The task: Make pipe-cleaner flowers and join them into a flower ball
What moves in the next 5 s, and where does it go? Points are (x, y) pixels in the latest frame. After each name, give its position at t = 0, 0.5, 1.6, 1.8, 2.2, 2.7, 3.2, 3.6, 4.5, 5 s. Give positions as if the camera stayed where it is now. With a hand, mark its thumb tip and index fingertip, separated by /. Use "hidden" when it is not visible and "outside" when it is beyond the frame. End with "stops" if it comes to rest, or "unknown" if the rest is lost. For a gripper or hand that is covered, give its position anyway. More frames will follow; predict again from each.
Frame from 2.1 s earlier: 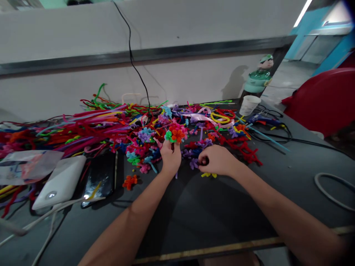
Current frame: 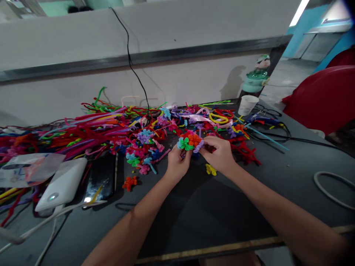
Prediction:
multicolored pipe-cleaner flower bunch: (188, 141) (184, 141) (186, 141) (185, 142) (184, 148) (183, 139) (189, 141) (194, 146) (195, 151) (200, 152)
lavender pipe-cleaner flower: (199, 146) (192, 148) (194, 148) (194, 149) (197, 152) (186, 138) (197, 141) (202, 148) (205, 153) (212, 155)
left hand: (191, 149)/(192, 146) (186, 149)/(187, 147) (187, 148)/(189, 145) (186, 148)/(188, 147) (182, 150)/(184, 152) (188, 143)/(187, 148) (194, 147)/(193, 151) (194, 152)/(197, 152) (200, 158)/(199, 160) (203, 160)/(203, 162)
right hand: (199, 147)/(198, 150) (192, 148)/(192, 150) (195, 147)/(199, 149) (194, 147)/(200, 150) (196, 160)/(198, 154) (193, 149)/(192, 147) (193, 147)/(198, 147) (196, 152)/(199, 147) (200, 154)/(198, 137) (201, 151)/(200, 134)

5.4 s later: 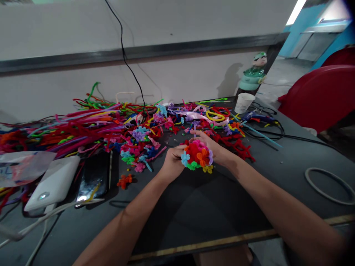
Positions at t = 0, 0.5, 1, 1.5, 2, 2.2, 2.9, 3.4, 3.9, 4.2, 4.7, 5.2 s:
multicolored pipe-cleaner flower bunch: (196, 154) (196, 151) (193, 146) (177, 136) (176, 136) (176, 136) (182, 139) (181, 137) (179, 137) (180, 139) (183, 139) (183, 145)
yellow pipe-cleaner flower: (207, 168) (207, 168) (207, 168) (207, 168) (207, 168) (194, 159) (187, 150) (187, 149) (190, 149) hidden hidden hidden
lavender pipe-cleaner flower: (210, 157) (209, 153) (205, 145) (185, 135) (185, 135) (185, 134) (192, 138) (191, 136) (188, 135) (190, 139) (192, 140) (192, 149)
left hand: (199, 163)/(193, 165) (198, 159)/(193, 161) (198, 155)/(193, 155) (185, 141)/(175, 151) (181, 140)/(178, 146) (182, 141)/(180, 143) (186, 145)/(183, 143) (187, 144)/(184, 142) (186, 144)/(181, 146) (187, 146)/(185, 146) (189, 147)/(187, 146) (189, 153)/(188, 150)
right hand: (195, 158)/(191, 133) (193, 151)/(191, 132) (191, 148)/(190, 139) (186, 161)/(186, 151) (198, 167)/(197, 169) (205, 182)/(191, 172) (197, 145)/(191, 145) (194, 146)/(191, 145) (189, 143)/(190, 146) (187, 148)/(188, 152) (189, 147)/(189, 150) (189, 152)/(190, 155)

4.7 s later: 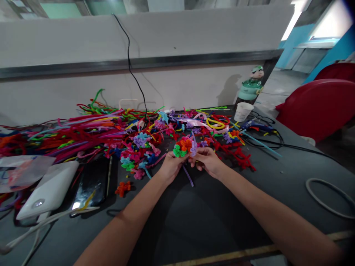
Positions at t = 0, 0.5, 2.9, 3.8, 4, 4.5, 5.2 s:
multicolored pipe-cleaner flower bunch: (185, 147) (184, 153) (177, 141) (175, 141) (174, 140) (175, 141) (176, 141)
lavender pipe-cleaner flower: (194, 149) (193, 157) (186, 141) (184, 140) (182, 139) (184, 140) (185, 140)
dark purple long-stemmed pipe-cleaner flower: (186, 171) (186, 171) (186, 171) (185, 160) (184, 163) stops
left hand: (191, 155)/(188, 154) (191, 161)/(189, 158) (182, 148)/(177, 153) (181, 147)/(176, 153) (179, 146)/(176, 151) (181, 147)/(177, 149) (182, 147)/(178, 149)
right hand: (190, 155)/(190, 158) (190, 161)/(191, 163) (207, 174)/(207, 183) (190, 163)/(194, 164) (194, 155)/(194, 150) (198, 153)/(195, 150) (200, 154)/(194, 148)

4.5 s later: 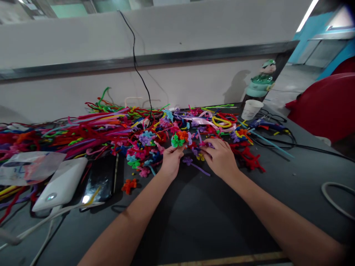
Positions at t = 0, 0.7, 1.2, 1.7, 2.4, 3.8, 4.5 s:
multicolored pipe-cleaner flower bunch: (181, 139) (182, 139) (182, 140) (183, 141) (184, 143) (191, 145) (192, 150)
yellow pipe-cleaner flower: (200, 157) (200, 157) (199, 158) (207, 169) stops
lavender pipe-cleaner flower: hidden (196, 150) (199, 147) (202, 144) (196, 151) (194, 151) hidden
left hand: (187, 146)/(182, 148) (188, 146)/(183, 148) (188, 146)/(184, 149) (190, 147)/(185, 151) (191, 152)/(187, 153) (193, 151)/(191, 157) (186, 155)/(189, 161)
right hand: (204, 152)/(200, 149) (206, 153)/(199, 147) (202, 151)/(198, 148) (206, 147)/(204, 143) (195, 158)/(194, 155) (199, 159)/(201, 145) (203, 152)/(203, 150)

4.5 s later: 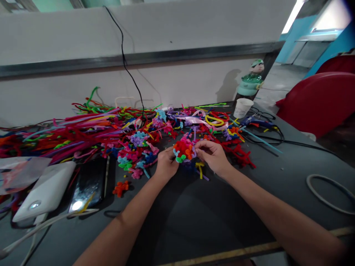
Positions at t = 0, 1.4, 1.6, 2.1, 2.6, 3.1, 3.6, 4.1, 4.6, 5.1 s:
multicolored pipe-cleaner flower bunch: (184, 150) (173, 140) (172, 140) (174, 141) (194, 159) (198, 161) (193, 156) (191, 152) (186, 145) (184, 145)
lavender pipe-cleaner flower: hidden (178, 143) (175, 143) (177, 145) hidden hidden hidden hidden (185, 152) (187, 151)
lavender pipe-cleaner flower: hidden (202, 145) (202, 138) (205, 138) (199, 139) (196, 145) (195, 143) (199, 141) (198, 140) (196, 142)
left hand: (178, 155)/(182, 160) (177, 145)/(177, 144) (176, 144)/(176, 146) (178, 145)/(176, 152) (185, 159)/(185, 167) (189, 160)/(190, 168) (190, 159)/(191, 165) (188, 155)/(191, 158) (187, 150)/(188, 149) (184, 150)/(184, 150)
right hand: (195, 151)/(195, 150) (201, 147)/(205, 150) (204, 142)/(203, 142) (205, 141)/(204, 139) (199, 145)/(198, 144) (198, 155)/(195, 153) (195, 158)/(193, 150) (196, 150)/(197, 150) (196, 147)/(197, 146) (194, 150)/(193, 148)

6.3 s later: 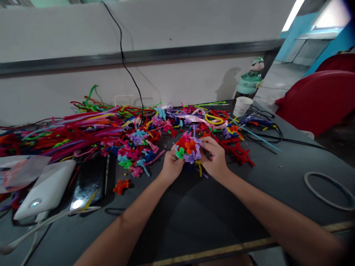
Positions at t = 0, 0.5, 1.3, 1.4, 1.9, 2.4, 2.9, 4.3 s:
multicolored pipe-cleaner flower bunch: (188, 149) (188, 147) (183, 144) (184, 144) (188, 149) (171, 138) (159, 136) (180, 144)
lavender pipe-cleaner flower: (190, 157) (189, 156) (183, 150) (183, 150) (186, 156) (167, 143) (155, 139) (174, 150)
lavender pipe-cleaner flower: (198, 143) (198, 143) (193, 140) (194, 141) (198, 144) (181, 137) (167, 134) hidden
lavender pipe-cleaner flower: hidden hidden hidden hidden hidden (202, 143) (201, 146) (195, 139)
left hand: (190, 153)/(189, 158) (188, 152)/(190, 150) (188, 148)/(187, 149) (189, 150)/(188, 151) (192, 155)/(195, 165) (174, 142)/(175, 155) (163, 137)/(166, 145) (184, 147)/(181, 155)
right hand: (198, 150)/(194, 149) (194, 154)/(190, 156) (192, 151)/(193, 150) (193, 150)/(196, 149) (203, 148)/(199, 150) (223, 126)/(224, 120) (206, 149)/(207, 150) (192, 146)/(189, 145)

